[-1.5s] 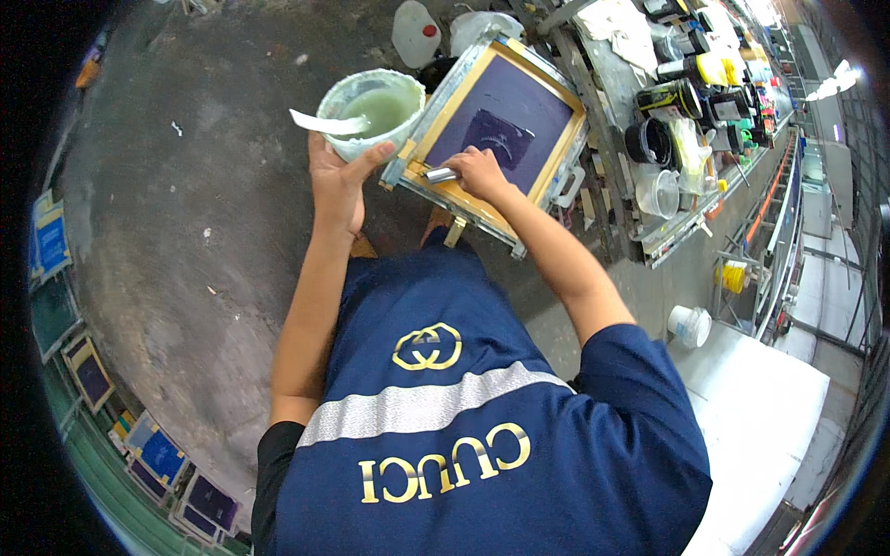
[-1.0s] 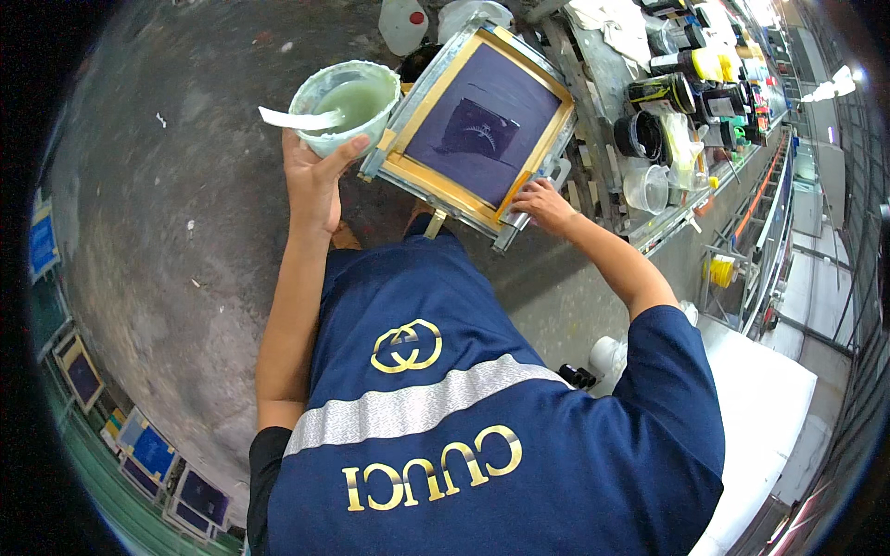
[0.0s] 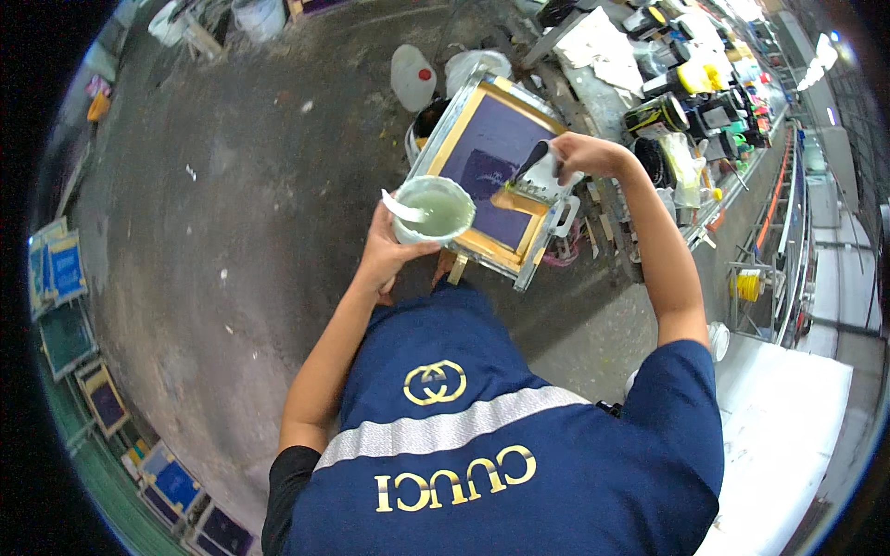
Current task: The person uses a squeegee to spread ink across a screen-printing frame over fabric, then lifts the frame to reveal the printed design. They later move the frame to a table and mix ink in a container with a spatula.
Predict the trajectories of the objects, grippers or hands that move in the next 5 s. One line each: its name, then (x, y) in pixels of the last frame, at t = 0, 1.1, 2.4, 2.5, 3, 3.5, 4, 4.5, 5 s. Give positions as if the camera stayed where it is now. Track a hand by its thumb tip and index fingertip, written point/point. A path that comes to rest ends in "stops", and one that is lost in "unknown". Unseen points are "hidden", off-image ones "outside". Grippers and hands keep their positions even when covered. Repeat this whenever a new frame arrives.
pale green ink cup with white stick: (432, 211) (652, 269) (620, 108) stops
metal squeegee with amber blade: (535, 178) (665, 288) (683, 270) stops
open tub of black ink: (649, 158) (649, 158) (649, 158) (649, 158) (643, 163) (648, 160) (676, 170) (684, 203) (677, 228)
white spatula with black ink: hidden (635, 172) (635, 172) (635, 172) (635, 172) (655, 163) (688, 174) (680, 197) (690, 221)
left hand: (439, 248)/(409, 191) (619, 281)/(595, 216) (601, 123)/(582, 95) (597, 117)/(575, 83) (617, 183)/(609, 145) (630, 180)/(620, 146) (653, 198)/(636, 148) (652, 228)/(654, 172) (659, 259)/(637, 201)
right hand: (564, 185)/(551, 174) (669, 312)/(672, 298) (681, 287)/(670, 286) (683, 295)/(672, 293) (664, 222)/(670, 217) (667, 164)/(661, 160) (700, 192)/(701, 181) (695, 226)/(697, 207) (708, 237)/(707, 225)

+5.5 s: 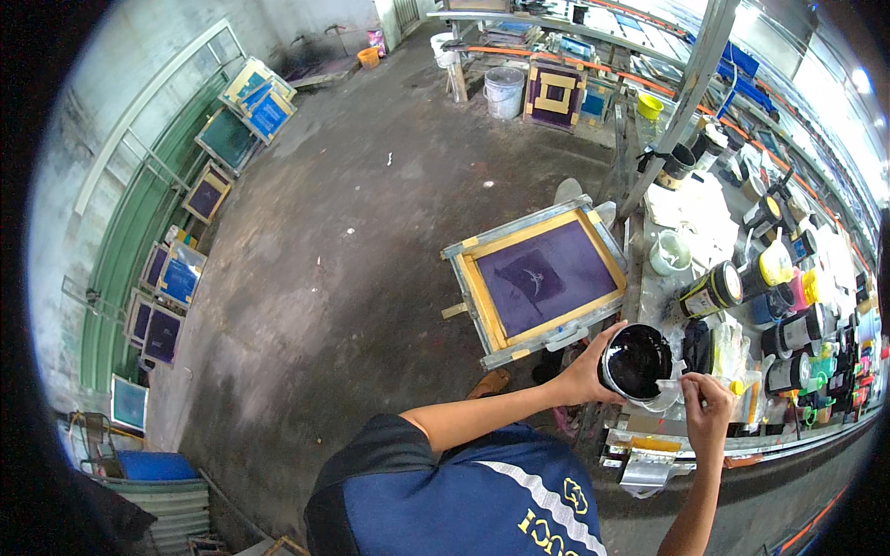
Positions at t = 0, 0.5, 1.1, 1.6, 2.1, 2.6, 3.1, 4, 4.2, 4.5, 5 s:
open tub of black ink: (638, 363) (640, 369) (637, 371) (642, 385) (634, 393) (637, 394) (641, 403) (636, 410) (625, 424) (623, 398) (613, 367)
white spatula with black ink: (667, 384) (663, 366) (654, 393) (673, 379) (664, 395) (656, 422) (678, 401) (647, 418) (650, 422) (628, 360) (610, 331)
left hand: (625, 406)/(627, 325) (622, 409)/(628, 330) (622, 411)/(630, 337) (623, 414)/(644, 345) (612, 422)/(637, 356) (618, 427)/(640, 359) (620, 433)/(645, 367) (615, 445)/(642, 380) (604, 455)/(639, 390) (599, 433)/(618, 362) (595, 406)/(602, 331)
right hand: (687, 382)/(685, 378) (683, 373)/(682, 368) (676, 402)/(675, 392) (678, 407)/(684, 391) (673, 433)/(676, 410) (669, 436)/(674, 425) (682, 424)/(687, 410) (649, 449)/(655, 436) (658, 430)/(669, 411) (739, 402)/(764, 392) (713, 402)/(742, 381)

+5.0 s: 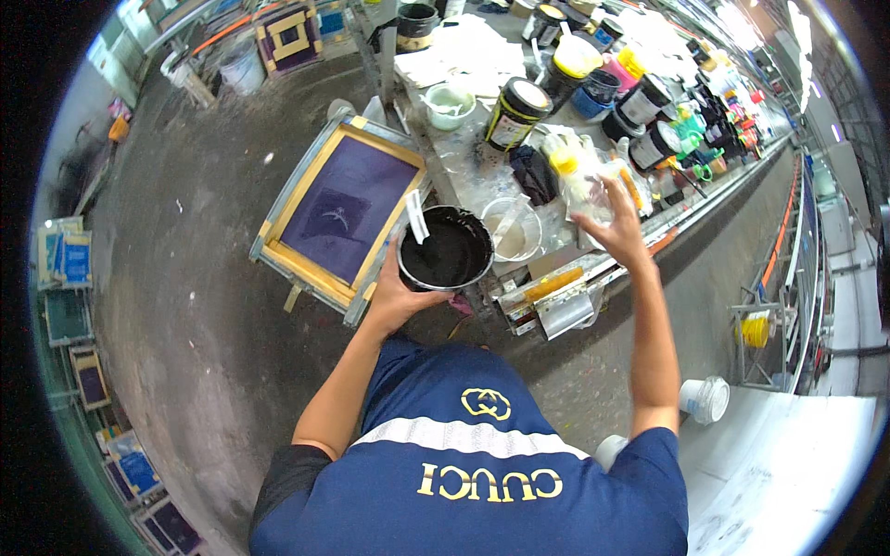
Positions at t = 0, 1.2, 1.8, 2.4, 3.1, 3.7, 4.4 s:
open tub of black ink: (445, 249) (482, 255) (481, 245) (463, 248) (490, 265) stops
white spatula with black ink: (417, 218) (477, 218) (473, 205) (454, 210) (515, 278) (523, 283) (541, 245)
clear bottle with yellow cap: (584, 197) (584, 241) (608, 228) (567, 216) stops
left hand: (452, 298)/(407, 225) (482, 307)/(451, 223) (480, 300)/(443, 219) (469, 301)/(428, 228) (484, 314)/(465, 228) stops
right hand: (576, 215)/(595, 177) (609, 225)/(608, 223) (594, 247)/(602, 212) (566, 228)/(600, 210) (532, 281)/(526, 271) (551, 290)/(539, 277) (564, 254)/(556, 243)

